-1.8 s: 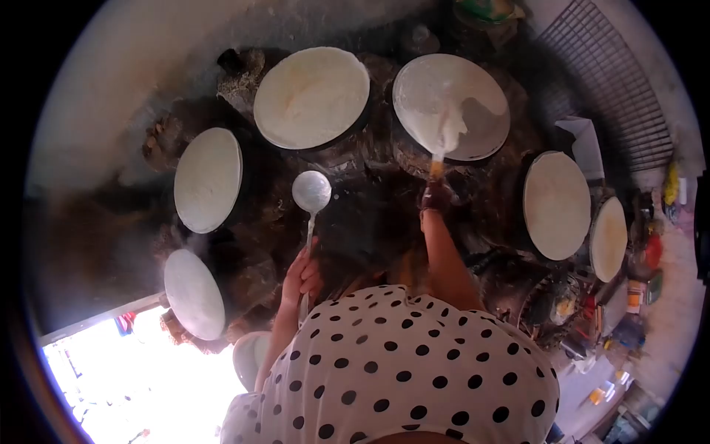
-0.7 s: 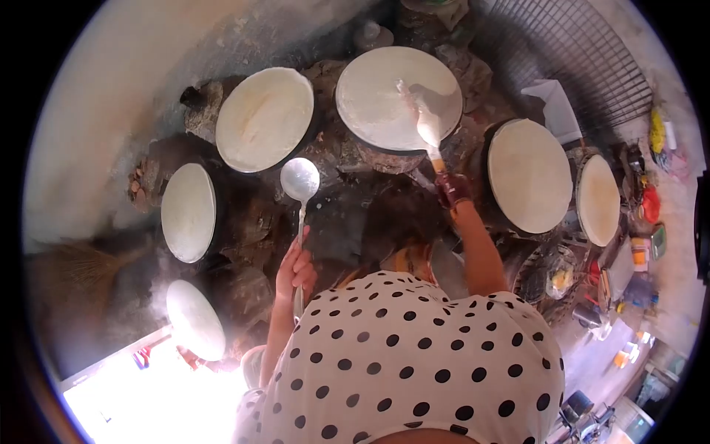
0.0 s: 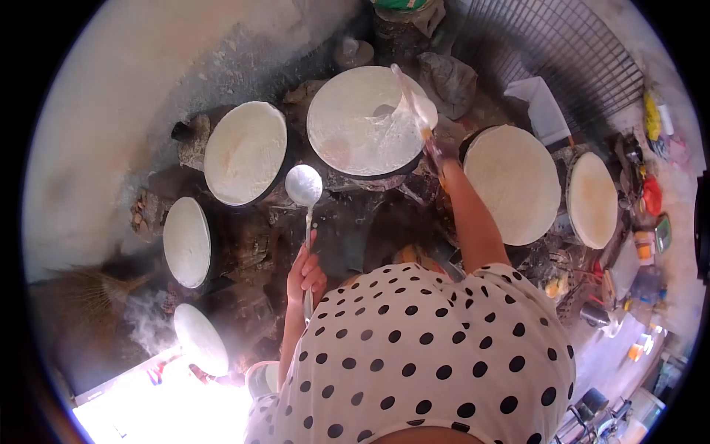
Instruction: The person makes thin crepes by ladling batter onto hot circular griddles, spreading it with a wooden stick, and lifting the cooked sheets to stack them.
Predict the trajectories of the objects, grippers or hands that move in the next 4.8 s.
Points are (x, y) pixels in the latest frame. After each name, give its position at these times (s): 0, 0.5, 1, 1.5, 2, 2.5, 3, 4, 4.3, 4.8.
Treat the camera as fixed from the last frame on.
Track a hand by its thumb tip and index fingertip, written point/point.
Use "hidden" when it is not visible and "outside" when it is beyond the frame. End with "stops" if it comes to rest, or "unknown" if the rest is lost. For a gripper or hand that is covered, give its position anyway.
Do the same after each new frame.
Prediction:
metal ladle: (308, 222) (312, 226) (342, 197) (359, 147) (329, 197) (250, 241) (205, 272) (208, 290) (198, 290) (202, 246)
wooden spreading stick: (419, 117) (398, 145) (411, 136) (385, 144) (406, 149) (391, 155) (199, 207) (192, 191) (184, 167) (240, 39)
thin round crepe: (245, 153) (245, 153) (245, 153) (245, 153) (245, 153) (245, 153) (245, 153) (245, 153) (240, 157) (258, 101)
left hand: (302, 251)/(313, 233) (304, 253)/(316, 238) (335, 205)/(346, 203) (360, 150)/(366, 152) (321, 213)/(334, 204) (247, 260)/(255, 242) (208, 289)/(210, 277) (210, 292)/(210, 286) (199, 293)/(199, 286) (202, 262)/(208, 252)
right hand: (429, 138)/(425, 152) (409, 163)/(409, 159) (421, 159)/(421, 156) (398, 177)/(394, 176) (430, 193)/(433, 188) (392, 180)/(395, 169) (223, 207)/(221, 190) (215, 192)/(222, 179) (209, 175)/(217, 167) (249, 79)/(256, 80)

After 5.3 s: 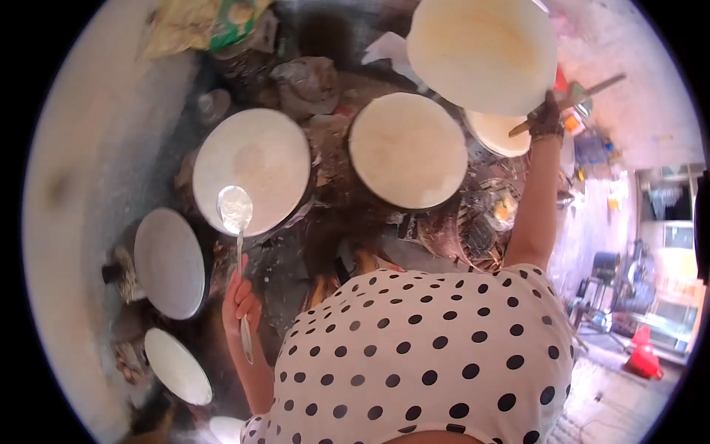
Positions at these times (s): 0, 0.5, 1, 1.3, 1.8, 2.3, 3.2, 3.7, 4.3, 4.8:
metal ladle: (240, 246) (323, 165) (305, 174) (296, 207) (261, 257) (303, 411) (362, 396) (351, 443) outside (234, 375)
wooden spreading stick: (571, 101) (516, 136) (477, 135) (465, 128) (361, 137) (255, 255) (336, 404) (349, 434) (330, 435) (253, 338)
thin round crepe: (483, 50) (478, 94) (512, 120) stops
left hand: (233, 276)/(242, 260) (312, 195)/(323, 181) (304, 219)/(309, 196) (290, 234)/(297, 217) (262, 285)/(267, 264) (321, 415)/(305, 407) (367, 395)/(364, 391) (353, 442)/(349, 439) outside (232, 378)/(227, 371)
right hand: (550, 90)/(542, 90) (496, 126)/(492, 128) (474, 159)/(466, 158) (456, 150)/(451, 150) (350, 201)/(351, 182) (306, 254)/(305, 255) (336, 399)/(332, 397) (357, 427)/(348, 425) (337, 424)/(327, 433) (299, 330)/(279, 326)

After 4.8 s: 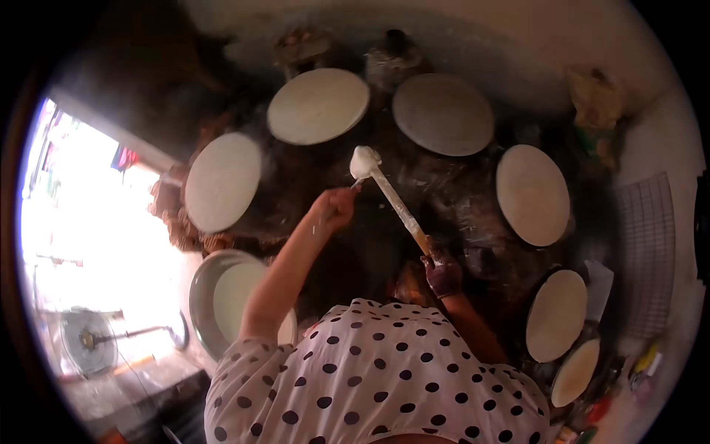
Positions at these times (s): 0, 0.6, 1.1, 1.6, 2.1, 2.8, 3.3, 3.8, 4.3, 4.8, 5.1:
metal ladle: (351, 189) (473, 111) (452, 92) (417, 61) (384, 109) (390, 123) (396, 123) (387, 112) (375, 131) (364, 147) (363, 152)
wooden spreading stick: (402, 211) (506, 142) (483, 137) (472, 109) (465, 101) (473, 106) (458, 104) (454, 111) (461, 105) (444, 119) (450, 114)
left hand: (345, 186)/(355, 180) (475, 112)/(477, 115) (454, 94)/(453, 90) (415, 74)/(419, 72) (378, 120)/(385, 119) (383, 138)/(391, 134) (392, 138)/(396, 134) (385, 131)/(388, 126) (373, 149)/(377, 141) (362, 164)/(366, 156) (360, 169)/(364, 161)
right hand: (427, 260)/(430, 239) (517, 182)/(518, 167) (478, 156)/(478, 157) (470, 133)/(472, 131) (472, 128)/(472, 126) (485, 133)/(487, 129) (473, 128)/(475, 125) (479, 131)/(478, 124) (483, 123)/(484, 123) (478, 130)/(475, 126) (487, 126)/(482, 121)

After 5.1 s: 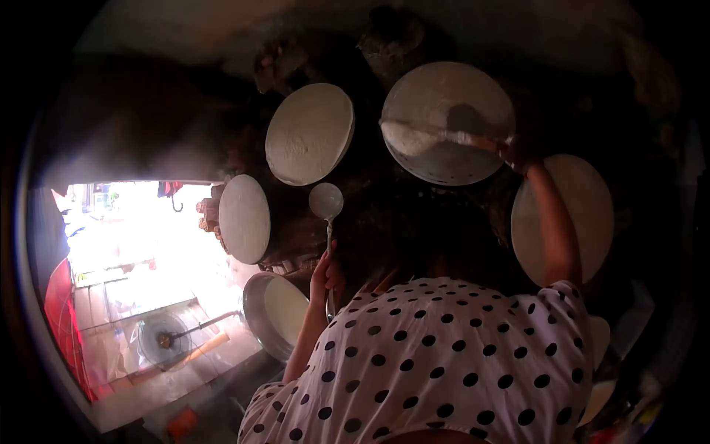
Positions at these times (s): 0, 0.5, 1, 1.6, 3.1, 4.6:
metal ladle: (330, 233) (343, 228) (317, 246) (330, 233) (356, 214) (396, 163)
wooden spreading stick: (451, 137) (416, 136) (429, 149) (446, 170) (503, 158) (448, 162)
left hand: (325, 257)/(333, 242) (338, 250)/(347, 237) (311, 270)/(322, 257) (323, 256)/(334, 244) (343, 241)/(356, 228) (386, 179)/(400, 172)
right hand: (504, 150)/(499, 140) (418, 176)/(427, 184) (424, 188)/(427, 189) (451, 208)/(448, 215) (493, 172)/(493, 170) (461, 191)/(461, 179)

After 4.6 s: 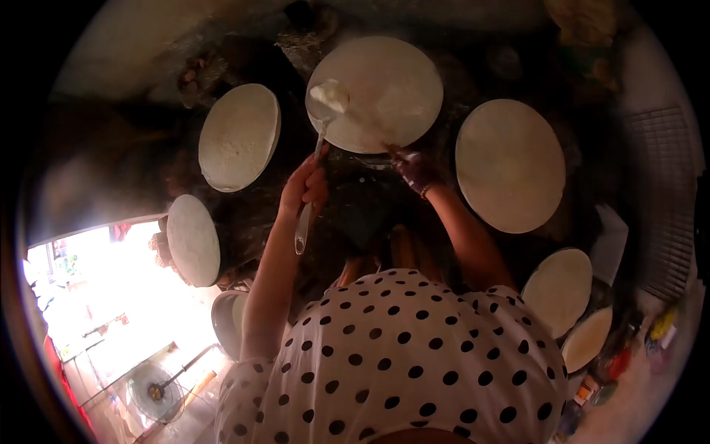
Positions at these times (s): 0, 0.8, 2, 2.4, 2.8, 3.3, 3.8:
metal ladle: (319, 141) (440, 287) (505, 340) (522, 344) (505, 353) (287, 385) (277, 345)
wooden spreading stick: (375, 132) (475, 270) (638, 337) (581, 381) (567, 358) (331, 326) (275, 353)
thin round crepe: (557, 292) (557, 292) (612, 314) (588, 334) (586, 329) (507, 333) (507, 333)
left hand: (312, 159)/(325, 148) (410, 301)/(428, 293) (478, 362)/(493, 347) (506, 358)/(512, 350) (485, 368)/(497, 359) (297, 398)/(296, 389) (280, 347)/(283, 345)
right hand: (394, 157)/(392, 146) (471, 320)/(476, 316) (624, 348)/(630, 338) (569, 362)/(566, 365) (561, 345)/(555, 343) (372, 355)/(372, 352) (282, 354)/(281, 348)

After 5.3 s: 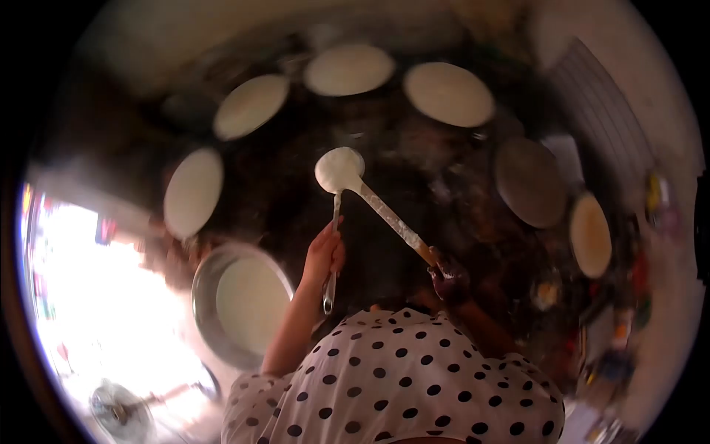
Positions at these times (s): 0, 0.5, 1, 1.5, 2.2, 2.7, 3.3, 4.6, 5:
metal ladle: (336, 211) (455, 177) (484, 188) (459, 139) (404, 140) (411, 152) (405, 163) (389, 182) (377, 182)
wooden spreading stick: (396, 224) (490, 250) (494, 233) (481, 207) (491, 209) (491, 208) (486, 189) (467, 198) (467, 218)
left hand: (337, 233)/(344, 223) (448, 187)/(452, 188) (483, 191)/(485, 191) (452, 144)/(457, 144) (392, 143)/(400, 147) (399, 155)/(407, 159) (393, 168)/(402, 169) (379, 188)/(388, 189) (367, 187)/(375, 188)
right hand: (433, 269)/(434, 249) (476, 297)/(487, 287) (467, 258)/(480, 255) (458, 218)/(464, 219) (473, 226)/(479, 226) (485, 226)/(493, 221) (482, 218)/(489, 213) (485, 227)/(486, 215) (485, 253)/(487, 243)

